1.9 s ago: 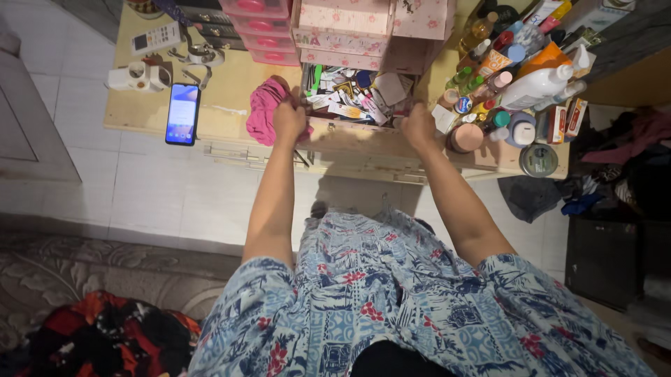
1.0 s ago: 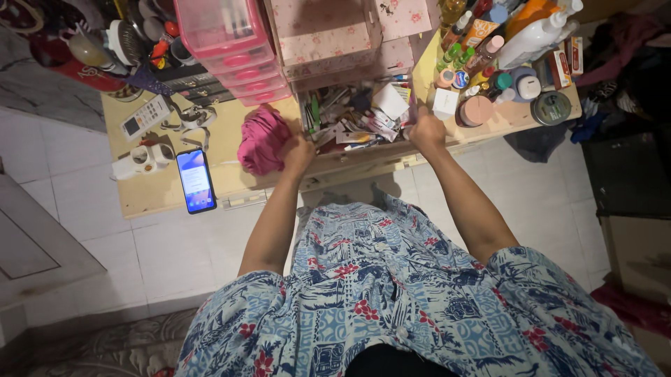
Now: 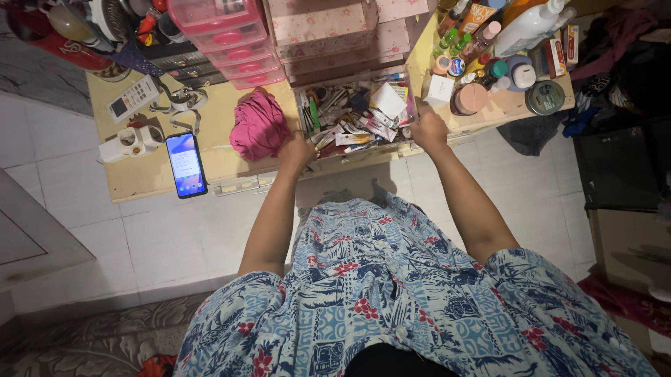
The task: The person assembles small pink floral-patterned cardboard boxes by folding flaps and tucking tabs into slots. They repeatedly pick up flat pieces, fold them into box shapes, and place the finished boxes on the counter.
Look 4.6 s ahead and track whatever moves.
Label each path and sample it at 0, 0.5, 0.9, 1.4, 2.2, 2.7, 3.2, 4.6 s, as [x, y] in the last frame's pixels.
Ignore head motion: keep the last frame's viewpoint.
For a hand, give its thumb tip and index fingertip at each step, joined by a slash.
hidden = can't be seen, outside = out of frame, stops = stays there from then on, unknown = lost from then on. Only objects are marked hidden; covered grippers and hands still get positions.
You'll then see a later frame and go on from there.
pink drawer full of small toiletries: [356, 118] [358, 120] [356, 117] [333, 110] [322, 109] [317, 104] [314, 107] [298, 101]
smartphone with lit blue screen: [186, 165] [186, 165] [186, 165] [186, 165] [186, 165] [218, 135] [212, 129] [197, 102]
left hand: [311, 144]/[300, 137] [309, 140]/[304, 137] [308, 141]/[304, 140] [291, 143]/[288, 136] [259, 125]/[249, 121] [246, 141]/[212, 116] [236, 147]/[207, 113] [198, 124]/[175, 95]
right hand: [417, 121]/[417, 101] [418, 116]/[419, 115] [415, 114]/[416, 112] [398, 105]/[398, 105] [380, 119]/[381, 112] [377, 119]/[376, 116] [373, 117]/[374, 124] [356, 123]/[357, 123]

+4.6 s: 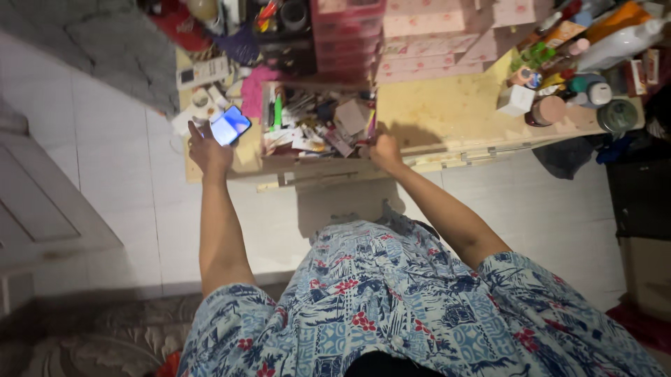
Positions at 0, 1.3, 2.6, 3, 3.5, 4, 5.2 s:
pink drawer full of small toiletries: [319, 126] [309, 144] [294, 119] stops
smartphone with lit blue screen: [226, 128] [209, 127] stops
pink floral organizer box: [456, 37] [456, 37] outside [398, 0] [400, 23] [385, 39] [397, 8]
left hand: [225, 145]/[205, 118] [265, 175]/[263, 171] [422, 69]/[412, 45] [444, 25]/outside [429, 57]/[423, 37] [399, 63]/[401, 59] outside
right hand: [373, 145]/[374, 145] [364, 138]/[367, 135] [531, 9]/outside outside [486, 40]/[483, 38] [478, 53]/[476, 48] outside

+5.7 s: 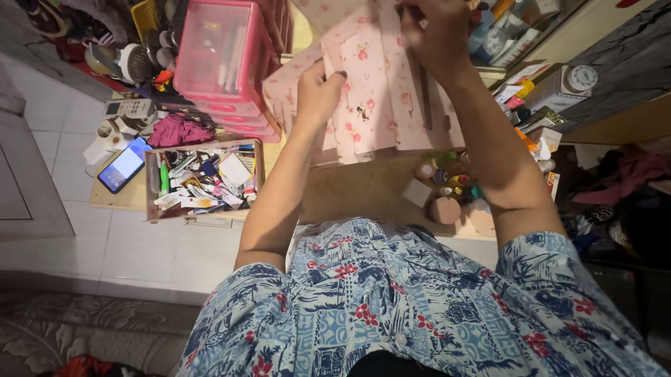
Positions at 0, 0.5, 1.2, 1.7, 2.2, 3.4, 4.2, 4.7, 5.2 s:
pink cloth: [179, 131] [179, 131] [179, 131] [179, 131] hidden [174, 119] [176, 77] [284, 98] [389, 119]
pink floral organizer box: [365, 94] [370, 96] [372, 113] [351, 132] [209, 157] [78, 211] [92, 194] [95, 184] [80, 177]
left hand: [340, 73]/[342, 64] [328, 87]/[336, 77] [314, 108]/[321, 95] [281, 127]/[287, 118] [133, 191]/[138, 179] [19, 258]/[16, 252] [33, 238]/[31, 230] [45, 226]/[37, 221] [38, 228]/[29, 220]
right hand: [414, 15]/[407, 8] [385, 11]/[381, 8] [438, 40]/[436, 33] [428, 52]/[428, 56] [248, 72]/[236, 71] [186, 94]/[194, 91] [216, 53]/[213, 49] unknown

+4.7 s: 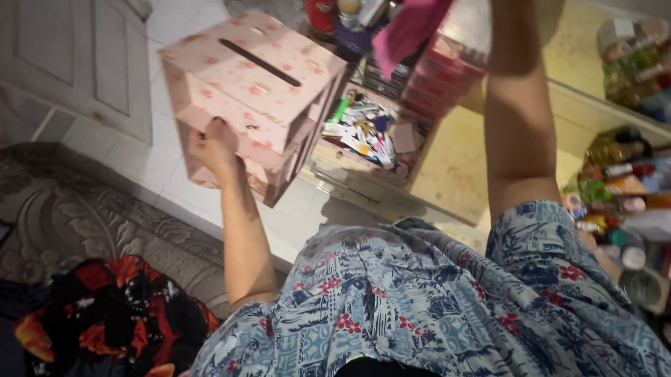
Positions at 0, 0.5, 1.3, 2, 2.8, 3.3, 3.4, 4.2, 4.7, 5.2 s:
pink cloth: [461, 66] [562, 115] [509, 97] [442, 59] [439, 64] [420, 147] [447, 147] [378, 139] [263, 64] [305, 71]
pink floral organizer box: [252, 99] [246, 89] [245, 79] [254, 76] [255, 99] [272, 115] [273, 121] [239, 144] [193, 162] [299, 128]
left hand: [216, 121]/[212, 115] [212, 121]/[206, 112] [226, 118]/[222, 108] [234, 112]/[223, 98] [241, 135]/[233, 119] [250, 151]/[247, 139] [252, 156]/[250, 144] [222, 175]/[217, 160] [165, 198]/[157, 192] [258, 161]/[253, 151]

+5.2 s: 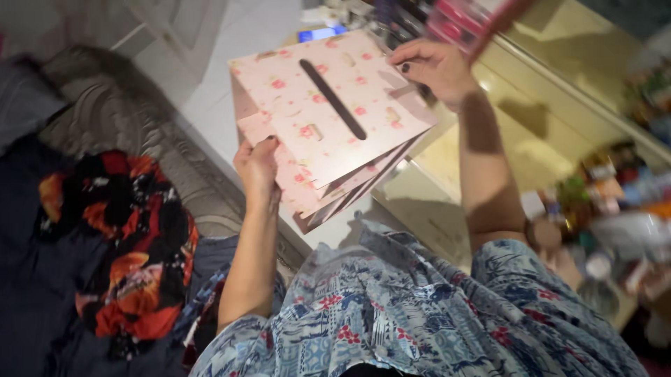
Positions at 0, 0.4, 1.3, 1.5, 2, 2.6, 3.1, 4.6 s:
pink cloth: [331, 65] [346, 87] stops
pink floral organizer box: [327, 124] [487, 142] [596, 143] [577, 132] [559, 136] [574, 143] [573, 149] [549, 149]
left hand: [272, 142]/[271, 130] [417, 138]/[424, 126] [534, 116]/[546, 103] [520, 109]/[531, 98] [501, 105]/[512, 100] [481, 97]/[492, 85] [518, 139]/[527, 142] [500, 87]/[503, 69]
right hand: [405, 72]/[395, 62] [594, 162]/[590, 150] outside [655, 155]/[654, 153] [624, 162]/[627, 157] [652, 166]/[648, 153] [631, 152]/[622, 147] [540, 77]/[540, 69]

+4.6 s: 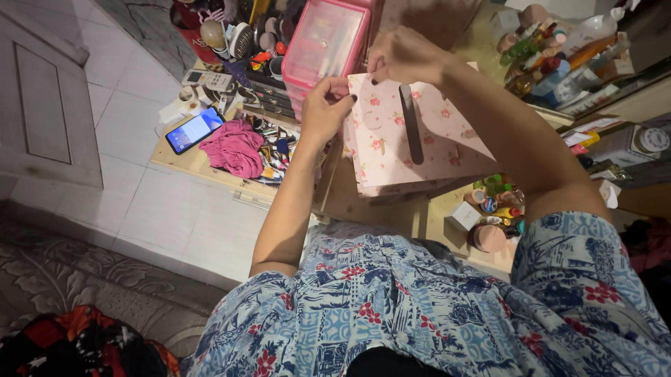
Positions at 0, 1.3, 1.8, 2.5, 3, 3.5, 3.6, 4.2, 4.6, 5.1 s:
pink floral organizer box: [417, 132] [415, 128] [413, 129] [412, 128] [409, 127] [412, 126] [412, 127] [409, 127] [409, 127] [424, 116]
left hand: [353, 99]/[348, 84] [350, 99]/[346, 86] [350, 98]/[346, 80] [358, 93]/[356, 71] [358, 92]/[355, 71] [357, 92]/[354, 72] [357, 91]/[354, 72] [342, 90]/[334, 67] [318, 95]/[315, 76] [409, 55]/[414, 48]
right hand: [378, 80]/[374, 73] [353, 39]/[364, 36] [379, 37]/[377, 34] [441, 83]/[445, 80] [436, 84]/[435, 82] [439, 85]/[443, 85] [437, 85]/[444, 84] [379, 46]/[383, 46] [335, 23]/[332, 26] [475, 52]/[472, 45]

